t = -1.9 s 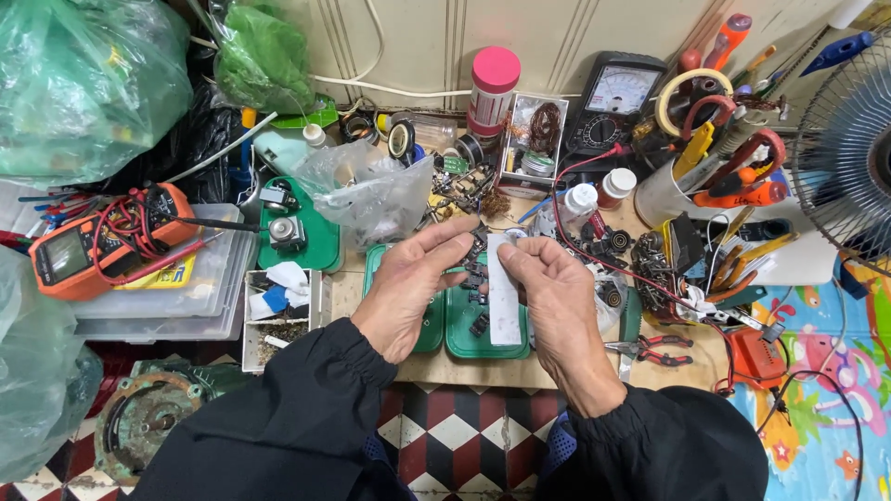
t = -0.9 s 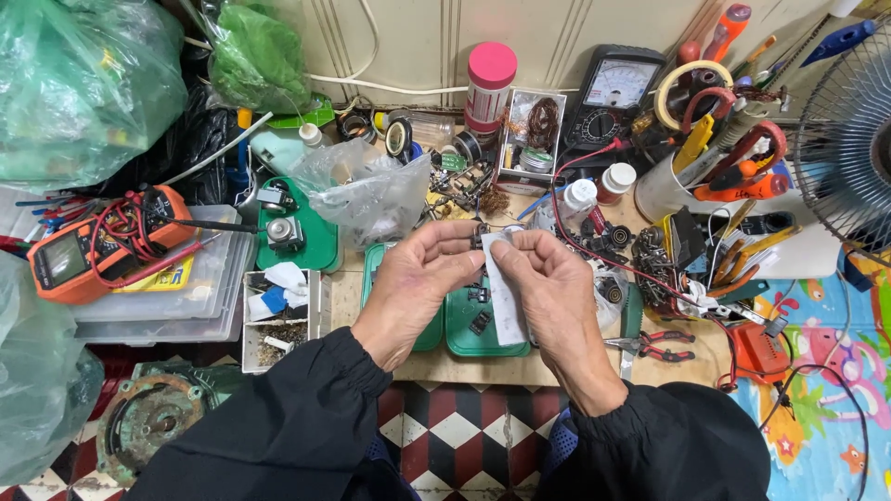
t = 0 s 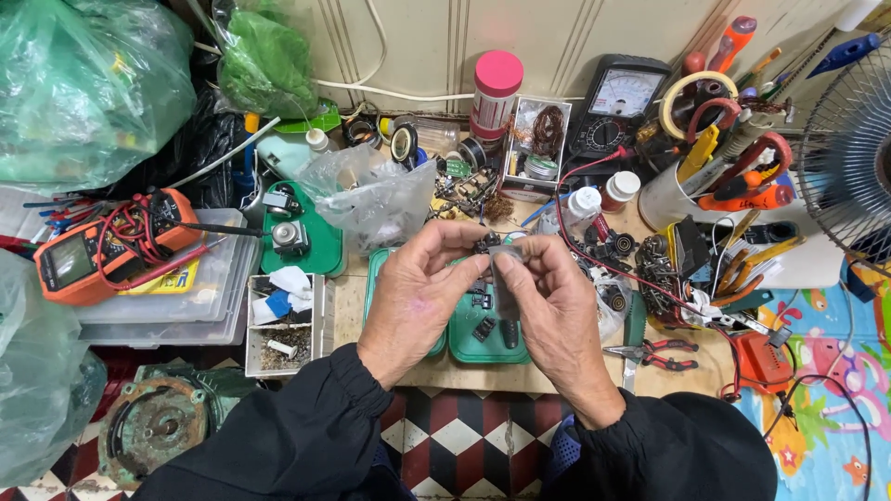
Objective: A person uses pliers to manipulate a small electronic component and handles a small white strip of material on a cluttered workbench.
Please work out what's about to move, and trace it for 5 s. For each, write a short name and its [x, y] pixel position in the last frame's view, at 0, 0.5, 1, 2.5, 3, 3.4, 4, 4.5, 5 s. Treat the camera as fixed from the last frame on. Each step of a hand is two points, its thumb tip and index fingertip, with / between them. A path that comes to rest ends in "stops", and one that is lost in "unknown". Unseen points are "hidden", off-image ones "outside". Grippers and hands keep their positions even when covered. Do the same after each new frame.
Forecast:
white sandpaper strip: [505, 285] [507, 293] [520, 301] [518, 312] [519, 312] [530, 314] [520, 309] [522, 308] [515, 310]
small black electronic component: [486, 245] [489, 244] [488, 247] [481, 262] stops
left hand: [485, 262]/[486, 231] [485, 269]/[487, 230] [485, 271]/[484, 233] [470, 269]/[483, 222] stops

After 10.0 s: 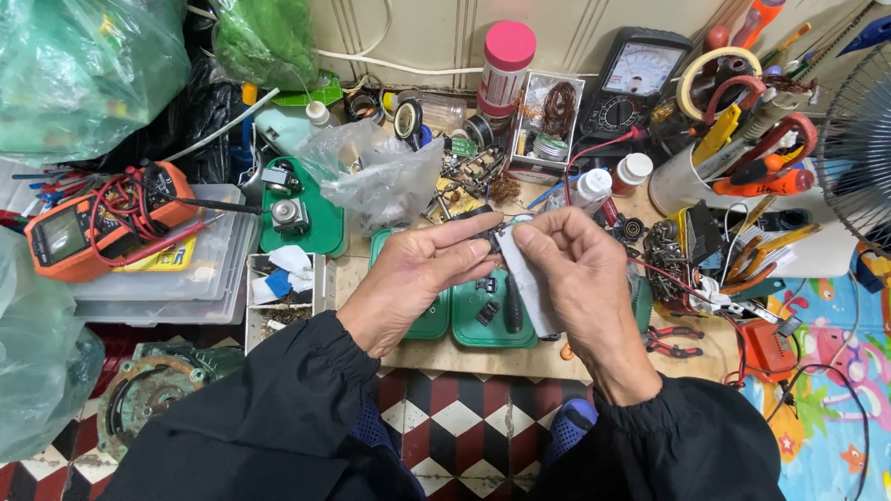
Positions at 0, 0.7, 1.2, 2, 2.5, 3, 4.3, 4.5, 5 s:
right hand: [522, 232]/[527, 240] [524, 230]/[528, 240] [522, 231]/[527, 239] [525, 232]/[528, 239] [521, 229]/[527, 237] [521, 230]/[526, 238] [513, 233]/[519, 243] [510, 231]/[515, 240] [509, 234]/[509, 250]

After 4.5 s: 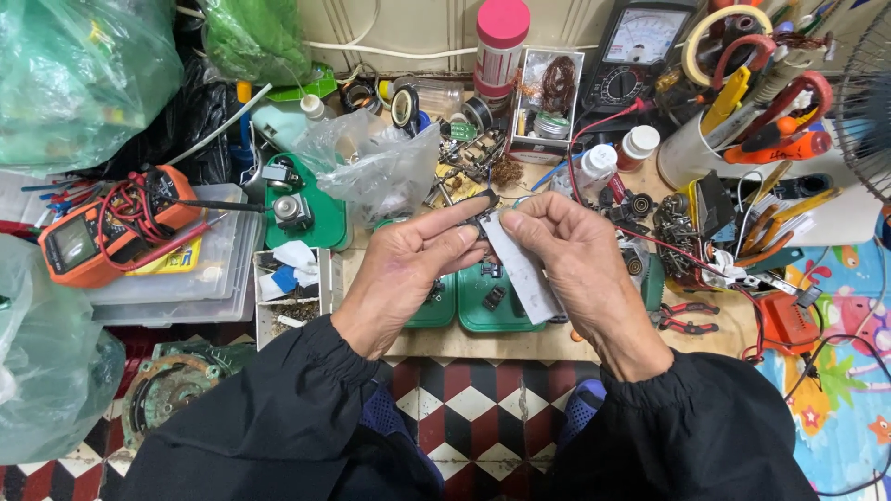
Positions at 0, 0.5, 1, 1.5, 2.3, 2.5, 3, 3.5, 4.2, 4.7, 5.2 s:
white sandpaper strip: [521, 266] [519, 259] [518, 257] [515, 252] [515, 247] [515, 249] [512, 250] [512, 250] [518, 258] [513, 239] [507, 244]
small black electronic component: [480, 223] [479, 216] [480, 215] [481, 210] stops
right hand: [503, 216]/[510, 225] [503, 219]/[504, 235] [502, 221]/[506, 233] [503, 216]/[503, 229] [505, 209]/[502, 227] [504, 210]/[500, 229] [499, 210]/[496, 230] [502, 211]/[499, 230] [503, 219]/[503, 237] [507, 204]/[498, 224] [500, 208]/[492, 230]

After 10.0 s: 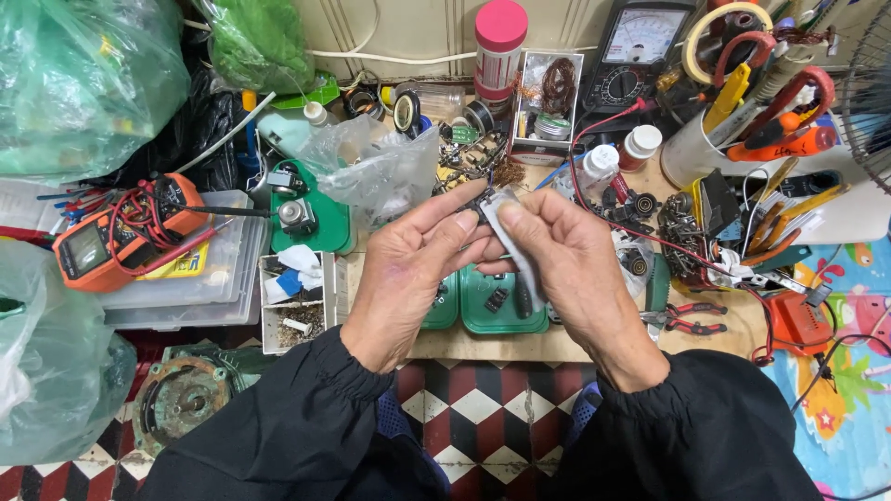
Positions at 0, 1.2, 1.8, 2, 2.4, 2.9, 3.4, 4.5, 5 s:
right hand: [509, 213]/[497, 221] [503, 224]/[494, 248] [509, 218]/[494, 236] stops

